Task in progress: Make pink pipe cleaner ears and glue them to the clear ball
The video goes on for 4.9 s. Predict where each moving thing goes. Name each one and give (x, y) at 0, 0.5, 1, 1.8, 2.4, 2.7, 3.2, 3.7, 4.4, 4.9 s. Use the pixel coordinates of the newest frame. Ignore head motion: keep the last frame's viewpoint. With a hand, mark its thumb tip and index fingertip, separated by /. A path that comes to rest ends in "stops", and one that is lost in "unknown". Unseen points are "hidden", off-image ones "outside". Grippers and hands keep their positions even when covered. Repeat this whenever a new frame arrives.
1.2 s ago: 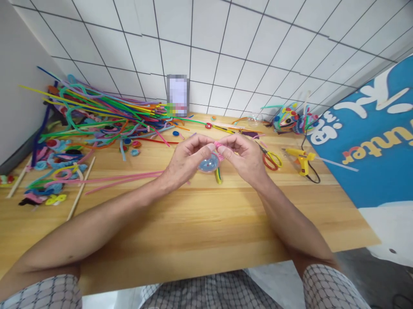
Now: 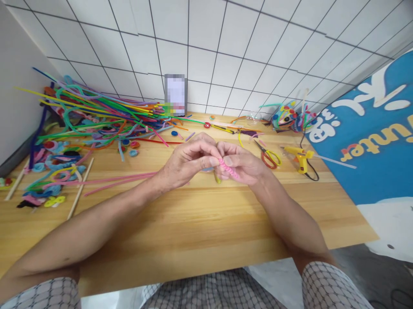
pink triangular pipe cleaner ear: (228, 169) (231, 173) (220, 147) (213, 150) (209, 150) (208, 146) (224, 162) (212, 195) (190, 196) (178, 197)
left hand: (224, 160)/(220, 163) (226, 163)/(222, 167) (216, 141)/(208, 146) (216, 145)/(207, 151) (211, 142)/(202, 149) (212, 143)/(206, 148) (230, 167)/(218, 169) (214, 189)/(206, 193) (190, 241)/(193, 195) (171, 209)/(176, 181)
right hand: (223, 160)/(224, 159) (223, 163)/(221, 163) (216, 142)/(224, 144) (210, 151)/(211, 147) (206, 154)/(207, 154) (209, 146)/(212, 151) (228, 156)/(229, 165) (216, 191)/(215, 189) (216, 208)/(212, 212) (216, 212)/(213, 217)

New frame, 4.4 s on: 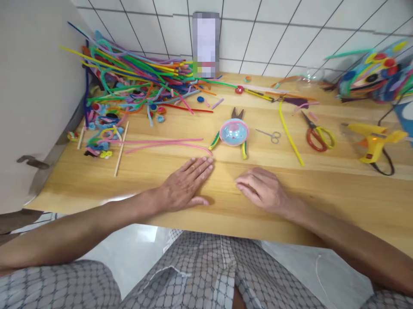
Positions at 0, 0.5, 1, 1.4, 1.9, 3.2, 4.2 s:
pink triangular pipe cleaner ear: (213, 166) (201, 165) (202, 165) (194, 169) (174, 130) (180, 125) (180, 125)
long straight pink pipe cleaner: (155, 141) (155, 141) (155, 141) (155, 141) (155, 141) (172, 132) (195, 152)
long curved pink pipe cleaner: (166, 144) (166, 144) (166, 144) (166, 144) (166, 144) (173, 136) (191, 154)
left hand: (209, 205)/(215, 166) (194, 175)/(199, 149) (203, 177)/(207, 163) (198, 168)/(196, 168) (179, 125)/(183, 124) (166, 135)/(170, 135) (187, 150)/(191, 153)
right hand: (238, 182)/(234, 185) (238, 186)/(234, 190) (237, 185)/(235, 189) (237, 185)/(235, 189) (236, 185)/(235, 189) (238, 182)/(234, 188) (205, 156)/(208, 162)

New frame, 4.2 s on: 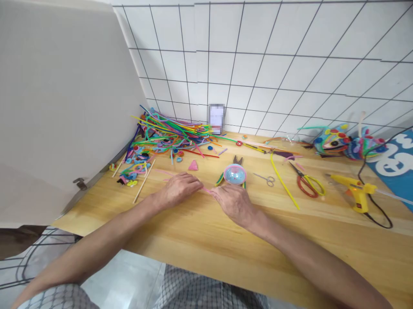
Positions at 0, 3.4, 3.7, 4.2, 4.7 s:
long straight pink pipe cleaner: (204, 189) (279, 160) (271, 157) (281, 168) (309, 186)
long curved pink pipe cleaner: (200, 190) (174, 169) stops
left hand: (198, 187)/(200, 189) (182, 172)/(186, 168) (184, 173)/(185, 174) (192, 173)/(185, 154) (240, 218)/(247, 218)
right hand: (212, 192)/(213, 198) (276, 165)/(281, 173) (258, 173)/(260, 176) (228, 195)/(228, 200) (243, 195)/(239, 201)

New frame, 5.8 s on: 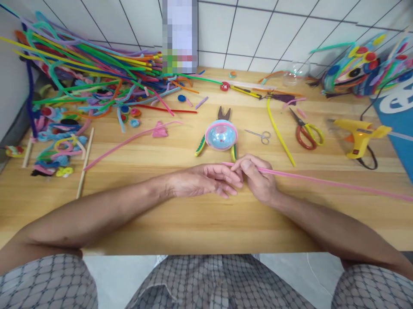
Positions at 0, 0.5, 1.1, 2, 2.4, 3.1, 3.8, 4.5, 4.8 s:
long straight pink pipe cleaner: (316, 181) (312, 183) (309, 181) (310, 180) (309, 180) (310, 177) (308, 176) (303, 164) (304, 157)
left hand: (225, 194)/(234, 185) (225, 194)/(214, 201) (222, 193)/(209, 199) (227, 167)/(200, 190) (226, 163)/(244, 186) (221, 154)/(245, 174) (221, 153)/(240, 177) (224, 155)/(233, 177) (229, 166)/(230, 176)
right hand: (241, 160)/(231, 171) (241, 161)/(231, 171) (243, 161)/(232, 170) (244, 158)/(234, 168) (244, 157)/(233, 167) (248, 152)/(237, 164) (246, 154)/(236, 165) (248, 155)/(242, 170) (242, 158)/(239, 174)

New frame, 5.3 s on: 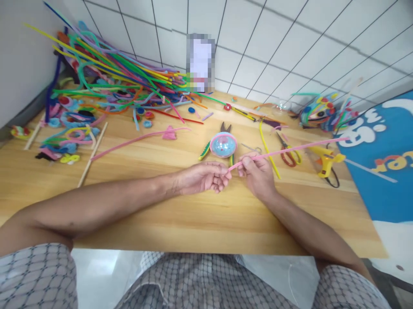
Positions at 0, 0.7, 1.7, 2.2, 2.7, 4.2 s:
pink triangular pipe cleaner ear: (170, 134) (170, 134) (170, 134) (168, 131) (167, 131) (219, 135)
long straight pink pipe cleaner: (287, 149) (291, 101) (292, 112) (286, 123) (281, 124) (300, 119)
left hand: (231, 171)/(229, 178) (263, 129)/(245, 141) (185, 104)/(175, 109) (165, 126)/(162, 128) (168, 134)/(162, 130) (220, 135)/(219, 131)
right hand: (243, 158)/(240, 161) (284, 116)/(282, 120) (279, 108)/(269, 111) (263, 119)/(255, 121) (258, 120)/(249, 125) (245, 125)/(234, 131)

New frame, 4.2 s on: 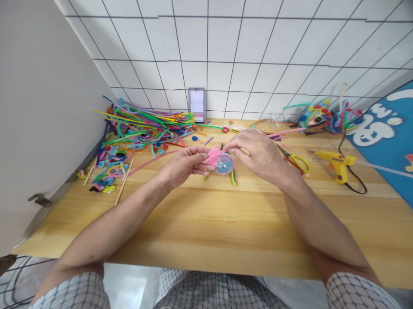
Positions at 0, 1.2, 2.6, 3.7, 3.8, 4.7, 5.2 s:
long straight pink pipe cleaner: (271, 136) (267, 141) (229, 149) (224, 151) stops
left hand: (212, 157)/(212, 154) (218, 162)/(221, 159) (212, 159)/(218, 151) (208, 158)/(215, 156) stops

